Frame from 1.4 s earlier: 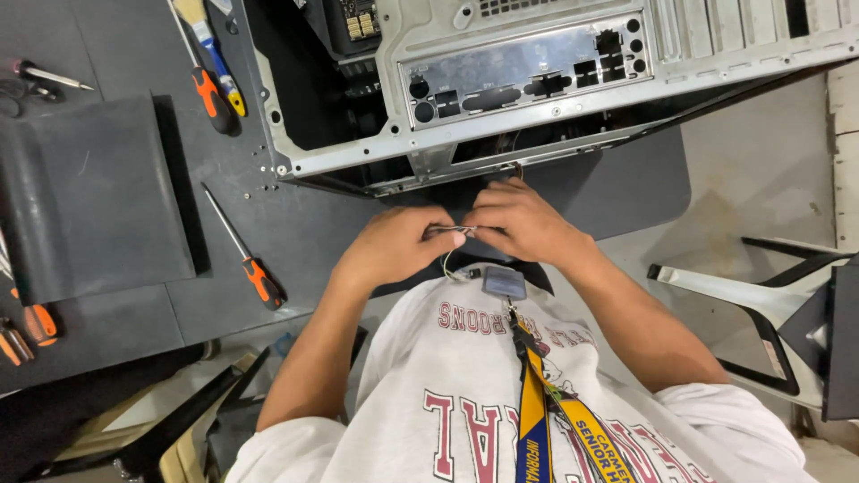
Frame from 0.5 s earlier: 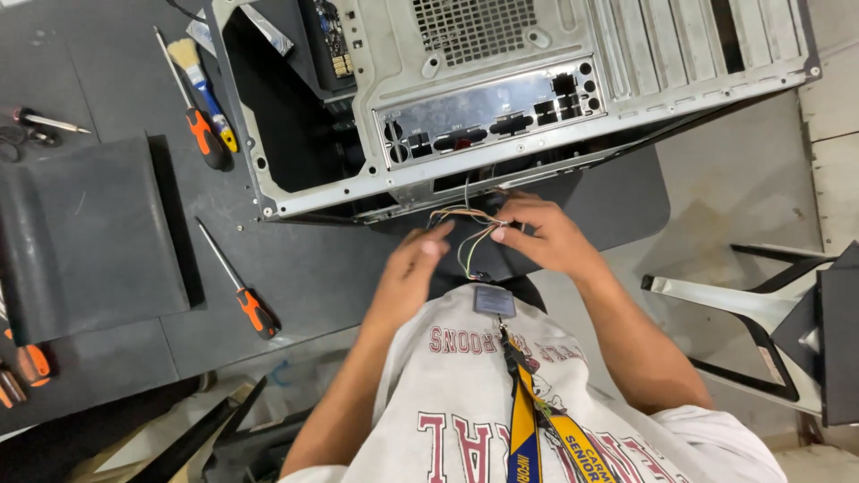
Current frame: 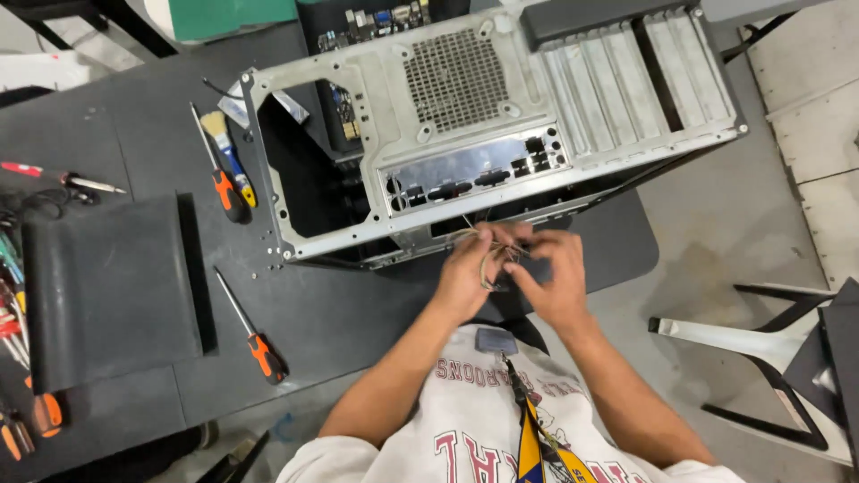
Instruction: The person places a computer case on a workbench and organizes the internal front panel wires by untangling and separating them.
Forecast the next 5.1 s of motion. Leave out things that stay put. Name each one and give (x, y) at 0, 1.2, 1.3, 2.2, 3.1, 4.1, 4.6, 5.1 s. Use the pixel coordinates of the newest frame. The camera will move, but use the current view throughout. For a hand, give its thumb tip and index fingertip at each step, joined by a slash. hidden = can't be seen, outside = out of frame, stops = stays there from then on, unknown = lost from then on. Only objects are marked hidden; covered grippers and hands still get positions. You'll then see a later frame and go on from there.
bundle of multicolored front panel wires: (497, 255) (518, 261) (512, 256) (497, 274) (495, 273) (496, 274) (492, 275) (488, 286)
left hand: (488, 226)/(510, 240) (539, 214)/(557, 231) (536, 219)/(549, 232) (541, 236)/(544, 261) (531, 228)/(533, 249) (546, 240)/(541, 275) (532, 257)/(510, 276) (520, 295)/(520, 294)
right hand: (505, 267)/(531, 258) (518, 284)/(521, 283) (515, 284)/(519, 279) (515, 281)/(514, 273) (511, 283)/(511, 272) (509, 282)/(510, 269) (506, 280)/(507, 269) (508, 304)/(497, 275)

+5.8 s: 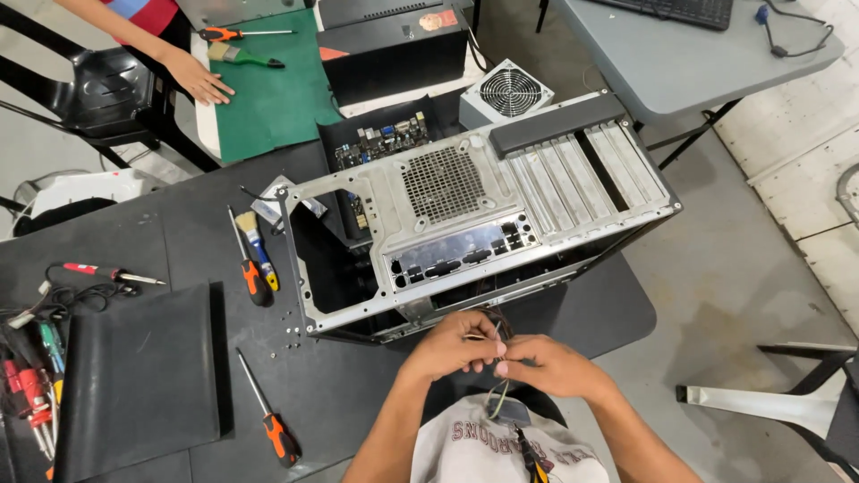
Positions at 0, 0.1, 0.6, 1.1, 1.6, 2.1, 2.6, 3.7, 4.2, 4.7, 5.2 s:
bundle of multicolored front panel wires: (497, 354) (496, 355) (506, 345) (499, 341) (494, 337) (512, 328) (512, 329) (514, 335) (517, 336) (527, 329) (527, 334)
left hand: (505, 348)/(496, 348) (502, 353)/(498, 351) (510, 339)/(513, 345) (519, 338)/(508, 350) (511, 326)/(505, 337) (516, 314)/(521, 316) (520, 316)/(524, 304) (520, 319)/(520, 315) (517, 321)/(516, 329) (520, 319)/(521, 310) (519, 322)/(513, 296)
right hand: (495, 367)/(506, 380) (491, 365)/(476, 369) (506, 349)/(512, 366) (502, 350)/(500, 361) (507, 341)/(504, 346) (526, 322)/(520, 328) (521, 328)/(523, 321) (524, 329)/(527, 330) (527, 325)/(523, 324) (548, 309)/(544, 313) (547, 309)/(542, 307)

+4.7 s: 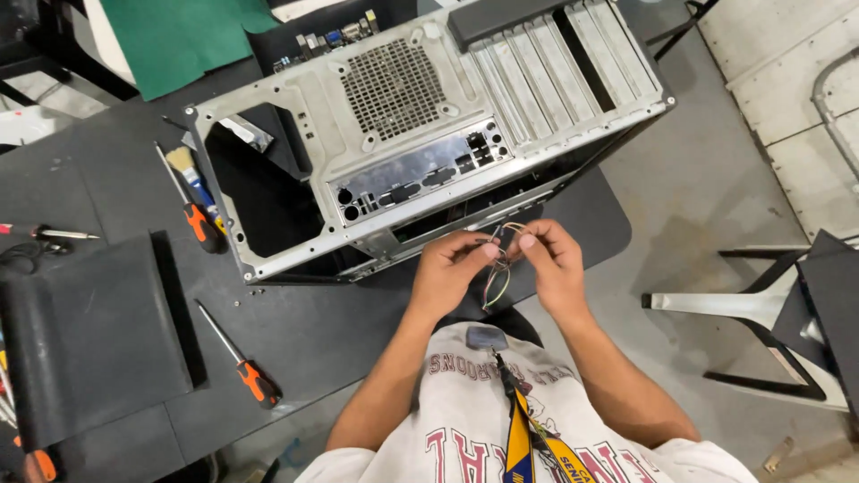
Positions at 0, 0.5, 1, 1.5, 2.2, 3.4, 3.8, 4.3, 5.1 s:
bundle of multicolored front panel wires: (502, 258) (502, 262) (505, 257) (504, 261) (504, 260) (505, 272) (493, 258) (471, 264) (467, 260)
left hand: (495, 248)/(496, 238) (494, 252)/(486, 224) (505, 247)/(505, 236) (512, 251)/(511, 248) (506, 245)/(508, 234) (506, 250)/(508, 234) (484, 242)/(489, 229) (451, 249)/(455, 237) (441, 241)/(438, 227)
right hand: (524, 235)/(519, 240) (522, 235)/(517, 233) (527, 232)/(516, 218) (513, 243)/(511, 231) (519, 241)/(512, 231) (519, 241)/(512, 247) (509, 242)/(494, 231) (486, 268)/(474, 266) (488, 275)/(479, 261)

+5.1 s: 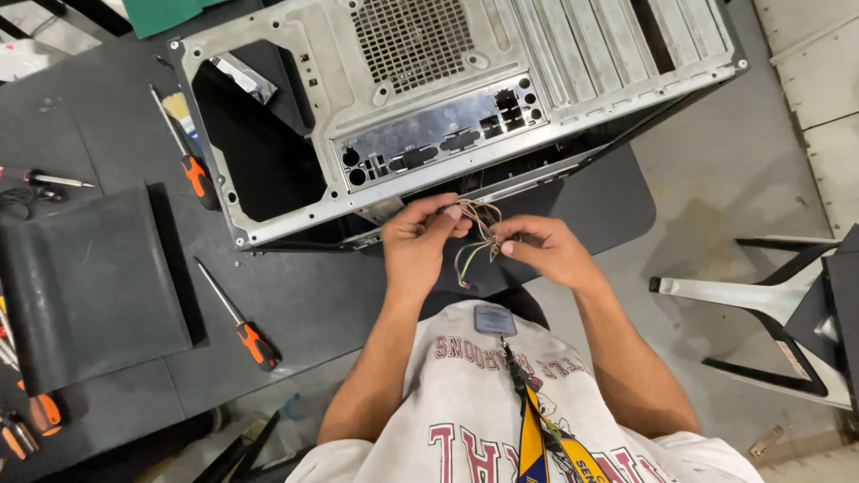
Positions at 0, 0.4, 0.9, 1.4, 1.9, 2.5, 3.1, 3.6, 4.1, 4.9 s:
bundle of multicolored front panel wires: (481, 232) (477, 241) stops
left hand: (455, 210)/(452, 194) (445, 215)/(442, 201) (453, 217)/(447, 203) (458, 215)/(453, 200) (462, 221)/(457, 205) (450, 221)/(449, 207) (449, 221)/(448, 207) (441, 224)/(439, 210) (444, 225)/(441, 210) (462, 229)/(463, 215)
right hand: (501, 249)/(493, 233) (492, 262)/(493, 246) (486, 261)/(492, 252) (480, 267)/(484, 261) (489, 272)/(486, 263) (486, 272)/(489, 264) (489, 268)/(484, 256) (498, 265)/(501, 262) (493, 258)/(484, 252) (486, 256)/(471, 254)

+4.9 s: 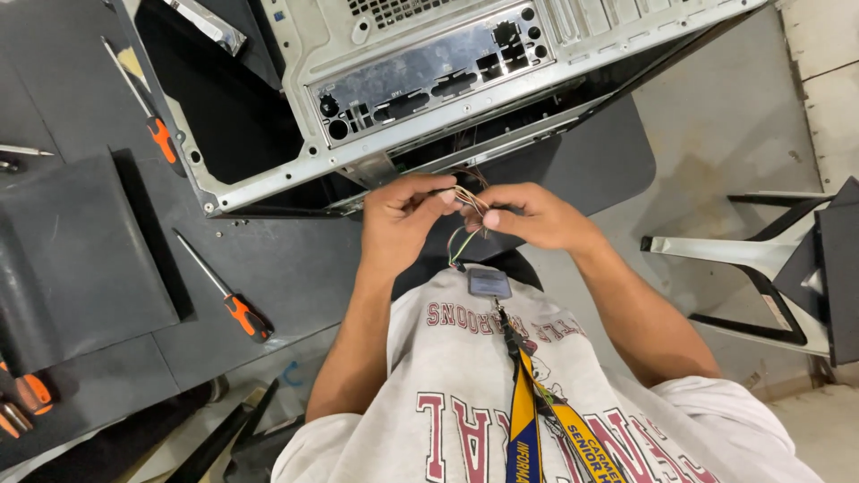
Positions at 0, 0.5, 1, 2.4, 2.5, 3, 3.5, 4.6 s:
bundle of multicolored front panel wires: (472, 209) (481, 200) (479, 203) (495, 196) (525, 188) (582, 183) stops
left hand: (455, 190)/(455, 175) (463, 206)/(450, 149) (475, 192)/(482, 190) (476, 158)/(487, 167) (513, 156)/(520, 157) (537, 215)/(540, 178) (555, 207)/(554, 185) (557, 191)/(558, 200)
right hand: (481, 219)/(465, 218) (490, 185)/(482, 199) (487, 199)/(480, 210) (497, 208)/(496, 199) (518, 204)/(517, 199) (558, 187)/(559, 181) (557, 180)/(558, 177) (553, 181)/(549, 181)

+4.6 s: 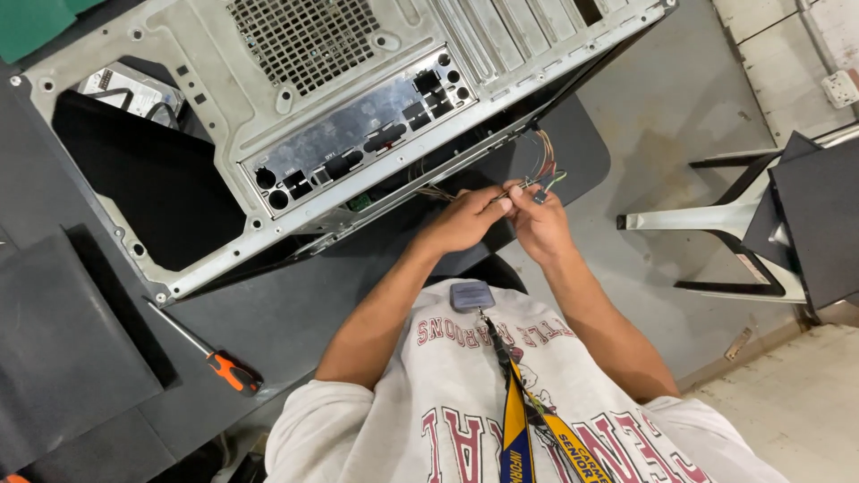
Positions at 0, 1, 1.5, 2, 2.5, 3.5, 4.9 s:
bundle of multicolored front panel wires: (534, 182) (536, 182) (521, 176) (503, 161) (513, 174) (482, 253) (453, 258)
left hand: (514, 199)/(518, 206) (522, 194)/(518, 189) (499, 174)/(505, 193) (494, 158)/(501, 191) (504, 173)/(510, 198) (475, 227)/(475, 236) (457, 278)/(466, 273)
right hand: (512, 186)/(508, 186) (516, 190)/(519, 195) (511, 215)/(510, 193) (523, 218)/(517, 199) (510, 196)/(509, 184) (473, 225)/(475, 247) (451, 252)/(448, 251)

